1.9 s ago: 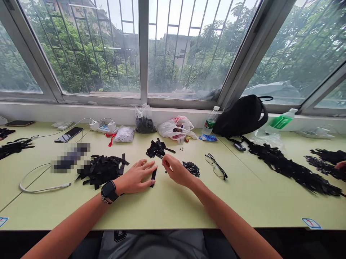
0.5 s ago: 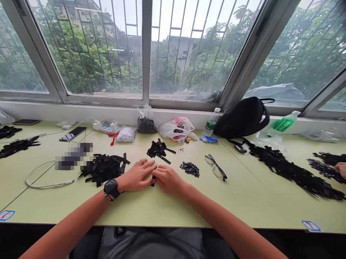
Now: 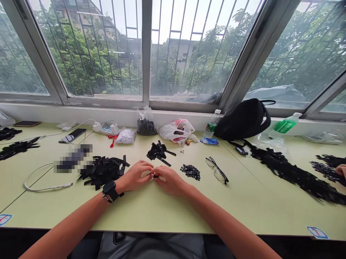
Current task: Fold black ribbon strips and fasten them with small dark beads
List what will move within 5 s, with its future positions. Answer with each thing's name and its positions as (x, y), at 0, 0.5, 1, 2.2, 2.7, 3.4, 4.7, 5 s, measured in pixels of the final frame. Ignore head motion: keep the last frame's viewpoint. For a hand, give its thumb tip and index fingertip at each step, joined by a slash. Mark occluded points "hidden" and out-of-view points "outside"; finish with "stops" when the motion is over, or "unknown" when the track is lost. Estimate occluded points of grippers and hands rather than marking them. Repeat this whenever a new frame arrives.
black ribbon strip: (153, 173) (165, 162) stops
black ribbon strip: hidden hidden hidden (136, 166) (139, 161) (132, 159) (150, 169) (157, 163)
left hand: (153, 176)/(158, 175) (152, 170)/(155, 174) (127, 163)/(133, 156) (134, 157)/(134, 159) (140, 159)/(142, 161) (127, 159)/(130, 160) (152, 169)/(152, 171) (133, 158)/(137, 155)
right hand: (158, 179)/(152, 177) (166, 163)/(162, 163) (167, 162)/(164, 160) (166, 170)/(164, 172) (162, 174)/(159, 172) (165, 173)/(160, 170) (158, 170)/(155, 170) (164, 162)/(162, 164)

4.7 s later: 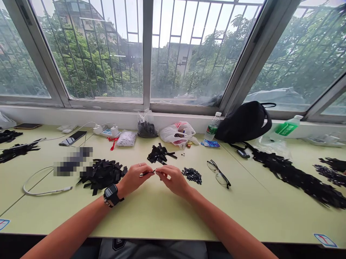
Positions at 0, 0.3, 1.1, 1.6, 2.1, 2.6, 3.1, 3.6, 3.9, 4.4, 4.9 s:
black ribbon strip: (151, 172) (158, 167) (157, 172) (157, 176) (158, 179) (157, 182) (153, 179) stops
left hand: (153, 172)/(153, 174) (134, 161)/(137, 158) (152, 171)/(147, 180) (152, 176)/(145, 184) (151, 179)/(145, 184) (146, 184)/(161, 177) (150, 187)/(161, 174) (154, 190)/(158, 170) (153, 184)/(158, 171) (153, 185)/(158, 170) (154, 190)/(158, 171)
right hand: (159, 173)/(156, 174) (164, 165)/(163, 167) (162, 170)/(167, 176) (165, 176)/(169, 180) (165, 178)/(169, 181) (171, 164)/(177, 169) (188, 166)/(189, 168) (188, 170)/(187, 170) stops

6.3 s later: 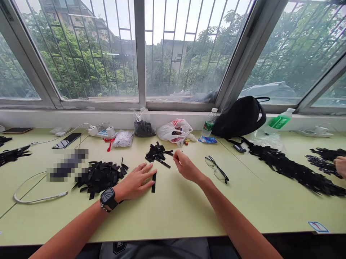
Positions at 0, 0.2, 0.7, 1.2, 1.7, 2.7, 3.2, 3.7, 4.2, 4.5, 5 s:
small dark bead: (174, 158) (158, 168) hidden hidden hidden hidden hidden hidden hidden hidden hidden
right hand: (175, 159)/(176, 162) (161, 169)/(160, 172) (156, 179)/(152, 183) (156, 179)/(149, 180) (157, 177)/(149, 175) (156, 179)/(150, 180) (156, 176)/(152, 178) (157, 177)/(152, 178) (156, 180)/(153, 183) (155, 180)/(154, 184) (159, 182)/(155, 186)

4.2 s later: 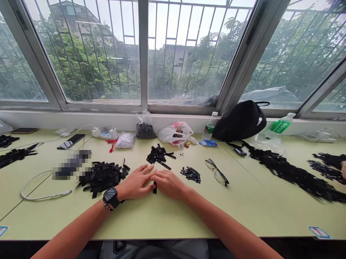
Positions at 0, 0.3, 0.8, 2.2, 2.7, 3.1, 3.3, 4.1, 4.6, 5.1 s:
left hand: (153, 187)/(159, 175) (154, 187)/(159, 174) (154, 188)/(159, 173) (153, 187)/(159, 176) (154, 187)/(160, 173) (154, 187)/(160, 173) (154, 187)/(160, 175) (151, 186)/(158, 180) (154, 183)/(157, 182) (154, 185)/(154, 189)

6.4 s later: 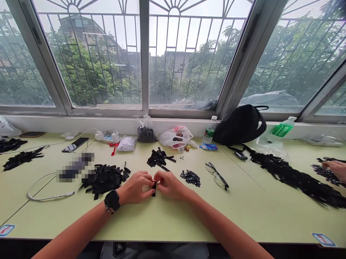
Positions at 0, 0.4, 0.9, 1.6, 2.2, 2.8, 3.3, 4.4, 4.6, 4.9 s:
black ribbon strip: (154, 189) (155, 185) (160, 179) (162, 166) hidden hidden hidden hidden hidden hidden
black ribbon strip: hidden hidden hidden hidden (140, 169) (148, 172) (147, 172) (158, 173) (158, 173) (158, 176)
small dark bead: hidden hidden hidden hidden hidden (183, 167) (163, 180) (159, 178) (159, 178) hidden
left hand: (154, 191)/(155, 192) (154, 187)/(155, 188) (144, 168)/(144, 171) (128, 165)/(127, 165) (145, 168)/(149, 168) (148, 175)/(151, 174) (148, 172)/(153, 171) (158, 174)/(159, 177) stops
right hand: (162, 187)/(156, 184) (160, 185)/(155, 184) (164, 183)/(161, 181) (167, 170)/(164, 164) (186, 168)/(185, 170) (184, 167)/(184, 170) (166, 181)/(165, 183) (159, 175)/(161, 178) (161, 172)/(164, 178) (163, 176)/(166, 180)

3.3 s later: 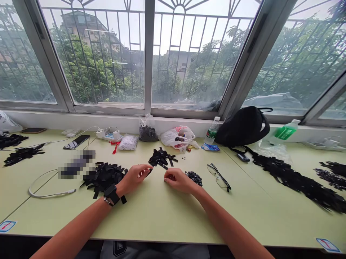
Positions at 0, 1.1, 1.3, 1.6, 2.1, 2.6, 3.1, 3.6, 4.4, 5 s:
black ribbon strip: (149, 171) (160, 173) (159, 172) (160, 176) (160, 177) (160, 177) (161, 177) (161, 177) (158, 181) (158, 182)
left hand: (150, 171)/(154, 170) (160, 173)/(160, 176) (160, 172)/(161, 172) (158, 174)/(160, 174) (158, 175)/(160, 176) (158, 176)/(162, 176) (157, 177)/(163, 178) (158, 177)/(165, 178) (160, 183)/(165, 176) (159, 183)/(165, 176)
right hand: (167, 181)/(166, 183) (161, 175)/(162, 177) (163, 172)/(165, 178) (164, 175)/(168, 180) (165, 176)/(168, 180) (166, 175)/(169, 179) (166, 175)/(169, 179) (166, 174)/(169, 178) (190, 168)/(190, 170) (188, 174)/(189, 175)

